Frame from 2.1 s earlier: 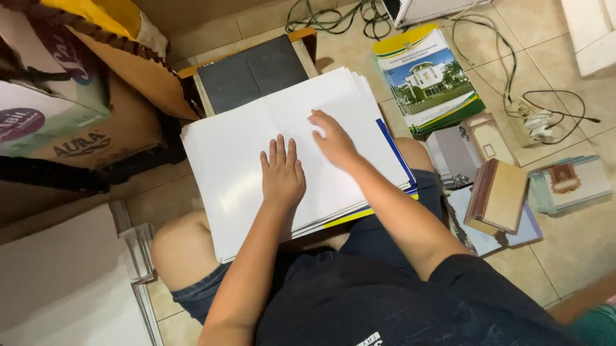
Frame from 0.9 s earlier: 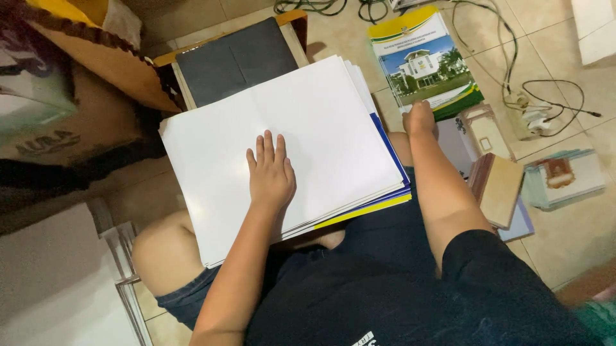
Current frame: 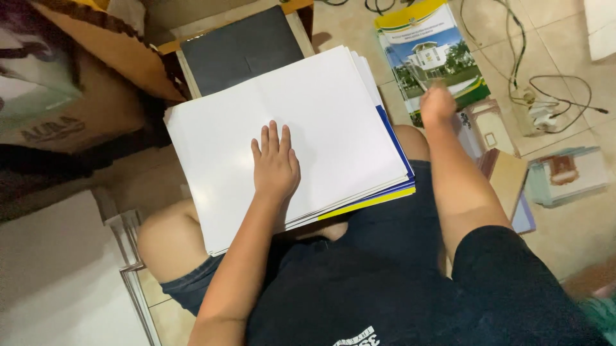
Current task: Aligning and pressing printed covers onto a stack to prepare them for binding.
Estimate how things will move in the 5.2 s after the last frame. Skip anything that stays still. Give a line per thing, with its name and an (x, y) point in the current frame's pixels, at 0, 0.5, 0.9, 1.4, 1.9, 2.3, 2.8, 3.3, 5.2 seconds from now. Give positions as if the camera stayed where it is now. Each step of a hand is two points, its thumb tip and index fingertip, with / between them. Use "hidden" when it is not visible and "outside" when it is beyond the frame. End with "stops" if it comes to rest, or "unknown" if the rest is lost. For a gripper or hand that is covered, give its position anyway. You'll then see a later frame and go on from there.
yellow-green printed cover with building photo: (424, 60) (347, 123) (342, 140) (337, 143) (327, 139) (328, 140) (329, 139) (330, 139) (284, 149)
left hand: (290, 151)/(285, 129) (286, 154)/(283, 132) (289, 154)/(283, 131) (292, 156)/(286, 131) (287, 154)/(281, 133) (295, 164)/(282, 135) (294, 163)/(281, 135) (294, 163)/(281, 136) (252, 160)/(260, 151)
right hand: (429, 92)/(434, 96) (358, 161)/(360, 166) (386, 158)/(397, 141) (391, 150)/(398, 141) (400, 164)/(410, 171) (384, 160)/(396, 151) (380, 164)/(396, 148) (376, 168)/(396, 153) (287, 178)/(284, 145)

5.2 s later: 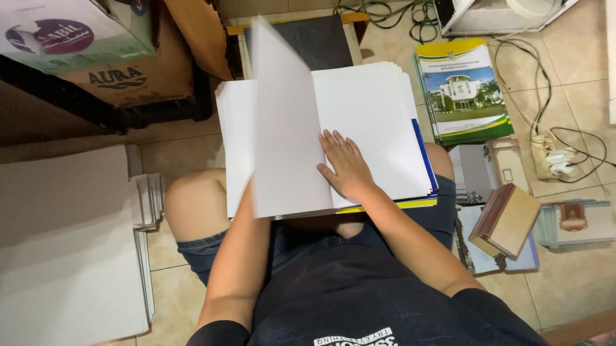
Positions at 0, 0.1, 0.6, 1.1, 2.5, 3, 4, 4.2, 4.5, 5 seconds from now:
left hand: (291, 143)/(298, 138) (254, 133)/(258, 123) (307, 129)/(302, 111) (307, 123)/(302, 104) stops
right hand: (317, 167)/(319, 138) (316, 167)/(318, 138) (322, 163)/(316, 139) (312, 124)/(310, 104) (328, 156)/(322, 135) (319, 127)/(317, 107) (324, 155)/(320, 134) (324, 150)/(319, 130) (319, 114)/(311, 95) (321, 161)/(316, 139)

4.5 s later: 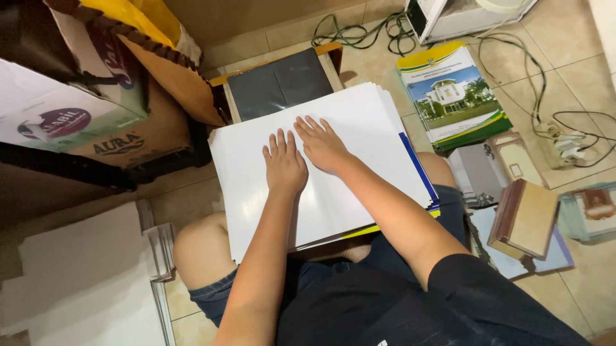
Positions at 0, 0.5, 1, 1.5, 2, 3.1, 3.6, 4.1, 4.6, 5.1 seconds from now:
right hand: (306, 143)/(296, 126) (315, 189)/(308, 169) (305, 159)/(298, 139) (309, 165)/(304, 144) (314, 185)/(308, 162) (313, 176)/(307, 156) (309, 166)/(303, 146) (309, 157)/(302, 138) (312, 174)/(305, 154) (305, 155)/(300, 136)

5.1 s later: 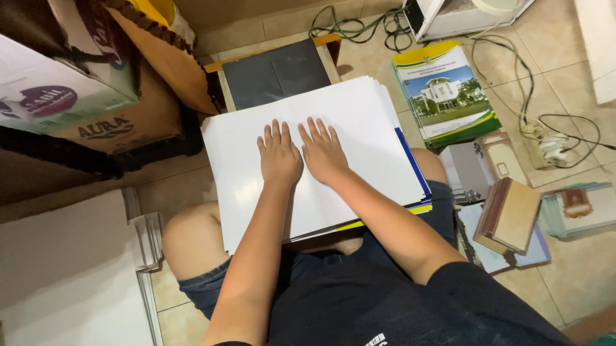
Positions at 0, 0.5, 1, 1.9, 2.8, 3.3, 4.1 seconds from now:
left hand: (290, 144)/(284, 127) (289, 145)/(284, 127) (290, 145)/(284, 126) (290, 144)/(284, 125) (290, 146)/(284, 126) (293, 148)/(285, 130) (309, 119)/(299, 103)
right hand: (305, 146)/(300, 128) (304, 139)/(299, 120) (314, 175)/(303, 155) (313, 160)/(305, 139) (308, 150)/(301, 128) (334, 132)/(337, 112) (335, 131)/(340, 110)

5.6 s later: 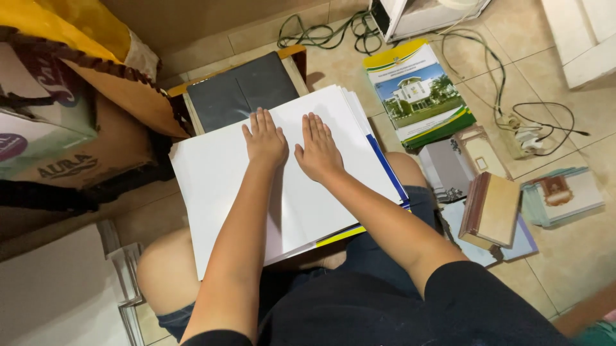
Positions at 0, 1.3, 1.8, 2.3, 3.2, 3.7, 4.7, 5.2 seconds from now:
yellow-green printed cover with building photo: (418, 94) (418, 94) (418, 94) (418, 94) (418, 94) (418, 94) (416, 88) (410, 66)
left hand: (278, 131)/(266, 115) (294, 174)/(284, 155) (281, 126)/(268, 112) (292, 177)/(282, 158) (289, 165)/(275, 147) (289, 164)/(277, 144) (291, 162)/(279, 142) (290, 167)/(277, 144)
right hand: (299, 146)/(307, 119) (298, 147)/(306, 123) (300, 145)/(309, 122) (296, 146)/(305, 122) (291, 145)/(303, 120) (322, 141)/(319, 125) (403, 131)/(409, 123) (439, 103)/(439, 104)

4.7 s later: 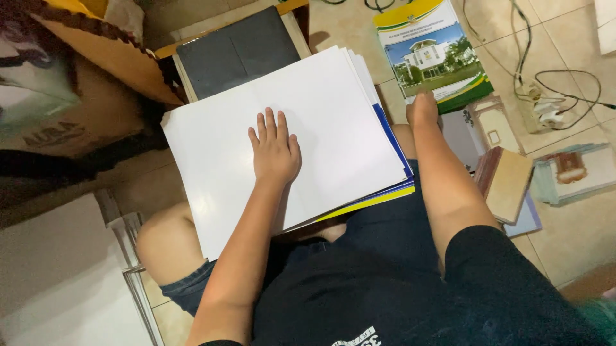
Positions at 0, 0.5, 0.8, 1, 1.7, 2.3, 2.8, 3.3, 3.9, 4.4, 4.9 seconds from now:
yellow-green printed cover with building photo: (430, 57) (424, 34) (334, 121) (301, 155) (318, 130) (321, 140) stops
left hand: (292, 136)/(280, 115) (291, 142)/(278, 118) (283, 148)/(274, 126) (259, 140)/(260, 125) (295, 169)/(273, 143) (292, 172)/(275, 142) unknown
right hand: (413, 105)/(420, 96) (454, 73)/(454, 74) (358, 165)/(358, 171) (316, 203)/(321, 194) (372, 145)/(387, 129) (388, 149)/(386, 136) (386, 152)/(385, 138) (385, 150)/(381, 136) (385, 148)/(380, 135) (383, 149)/(382, 131) (387, 154)/(387, 132)

